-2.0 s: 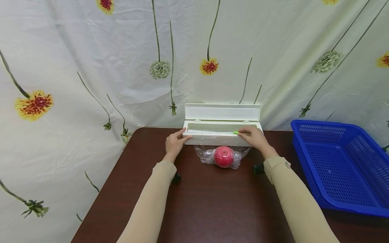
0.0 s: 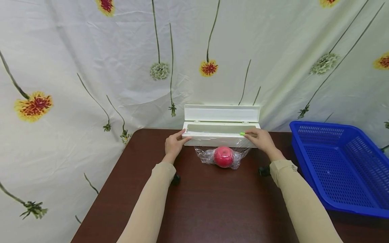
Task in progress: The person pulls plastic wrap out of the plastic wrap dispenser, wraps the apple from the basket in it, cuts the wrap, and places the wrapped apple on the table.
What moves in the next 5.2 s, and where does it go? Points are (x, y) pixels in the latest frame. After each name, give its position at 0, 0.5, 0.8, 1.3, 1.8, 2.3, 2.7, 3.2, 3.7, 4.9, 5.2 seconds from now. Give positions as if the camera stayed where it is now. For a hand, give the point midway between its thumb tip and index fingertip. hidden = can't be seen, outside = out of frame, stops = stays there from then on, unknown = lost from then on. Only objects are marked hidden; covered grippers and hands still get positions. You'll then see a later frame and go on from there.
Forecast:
green slide cutter: (243, 134) (245, 134) (246, 134) (250, 134) (253, 134) (253, 134) (255, 134) (255, 134) (256, 134) stops
right hand: (237, 134) (240, 134) (242, 134) (246, 135) (247, 134) (247, 134) (249, 134) (250, 135) stops

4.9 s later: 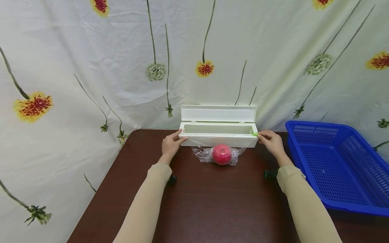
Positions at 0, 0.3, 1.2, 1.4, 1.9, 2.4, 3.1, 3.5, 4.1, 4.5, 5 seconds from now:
red apple: (222, 155) (222, 155) (222, 155) (222, 155) (222, 155) (222, 155) (222, 155) (222, 154) (222, 156) (222, 159) (225, 163)
sheet of clear plastic wrap: (219, 151) (219, 151) (219, 151) (219, 151) (219, 151) (219, 151) (220, 152) (220, 152) (220, 152) (221, 154) (223, 158)
left hand: (178, 133) (177, 133) (174, 135) (172, 136) (183, 144) (195, 149) (201, 153) (203, 153) (208, 157) (208, 161) (211, 162)
right hand: (249, 134) (249, 134) (252, 138) (251, 140) (246, 144) (236, 149) (227, 154) (224, 155) (221, 157) (221, 160) (223, 163)

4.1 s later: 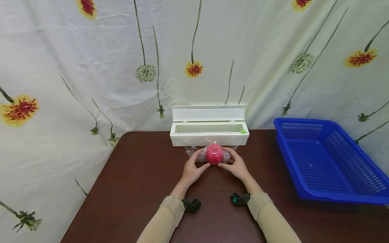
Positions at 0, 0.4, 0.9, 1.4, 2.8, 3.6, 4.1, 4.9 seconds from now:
red apple: (214, 154) (214, 157) (216, 161) (217, 163) (218, 163) stops
sheet of clear plastic wrap: (212, 151) (213, 153) (215, 156) (216, 158) (216, 159) (217, 162) stops
left hand: (199, 156) (200, 159) (203, 160) (204, 161) (206, 163) stops
right hand: (213, 155) (213, 159) (214, 161) (215, 162) (215, 162) (214, 167) (214, 166) (214, 163)

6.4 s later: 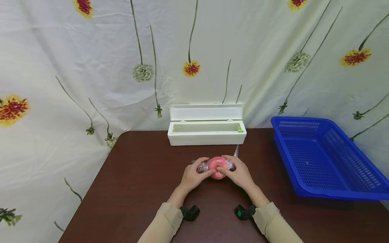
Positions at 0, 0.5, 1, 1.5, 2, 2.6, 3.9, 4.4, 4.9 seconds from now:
red apple: (218, 167) (214, 161) (217, 154) (219, 149) (220, 146) (217, 143) (219, 144) (221, 145) (225, 147)
sheet of clear plastic wrap: (216, 166) (212, 160) (214, 154) (216, 149) (216, 145) (213, 142) (216, 144) stops
left hand: (205, 165) (201, 162) (201, 154) (202, 150) (201, 146) (196, 143) (189, 145) (185, 143) (181, 141)
right hand: (212, 162) (210, 155) (212, 148) (215, 144) (216, 141) (214, 137) (217, 137) (218, 138) (222, 139)

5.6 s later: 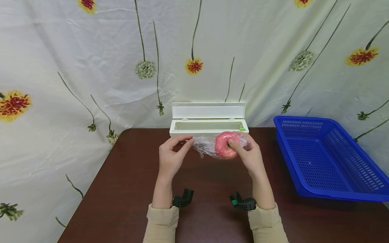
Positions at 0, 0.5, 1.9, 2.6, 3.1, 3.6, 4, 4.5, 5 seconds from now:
red apple: (227, 145) (225, 146) (236, 145) (222, 147) (219, 149) (215, 148) (214, 149) (209, 149) (204, 146)
sheet of clear plastic wrap: (219, 145) (220, 146) (223, 145) (217, 147) (219, 146) (219, 147) (218, 147) (213, 147) (212, 146)
left hand: (185, 140) (192, 142) (175, 136) (195, 134) (208, 137) (208, 141) (214, 147) (207, 147) (202, 145)
right hand: (224, 138) (222, 139) (233, 136) (218, 140) (212, 141) (212, 139) (211, 140) (212, 141) (222, 139)

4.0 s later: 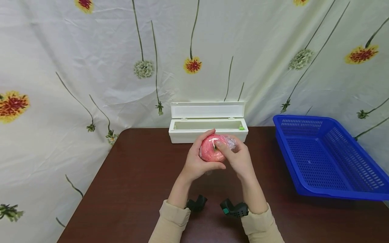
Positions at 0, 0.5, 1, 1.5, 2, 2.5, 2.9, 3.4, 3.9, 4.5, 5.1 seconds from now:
red apple: (213, 148) (208, 148) (203, 146) (208, 149) (209, 151) (209, 154) (210, 154) (210, 152) (212, 152) (213, 150) (215, 149)
left hand: (213, 147) (206, 147) (201, 145) (206, 148) (207, 150) (207, 154) (207, 154) (207, 151) (210, 151) (210, 148) (213, 146)
right hand: (210, 140) (211, 141) (221, 139) (219, 142) (229, 139) (236, 139) (236, 139) (232, 133) (216, 137) (213, 134) (218, 132)

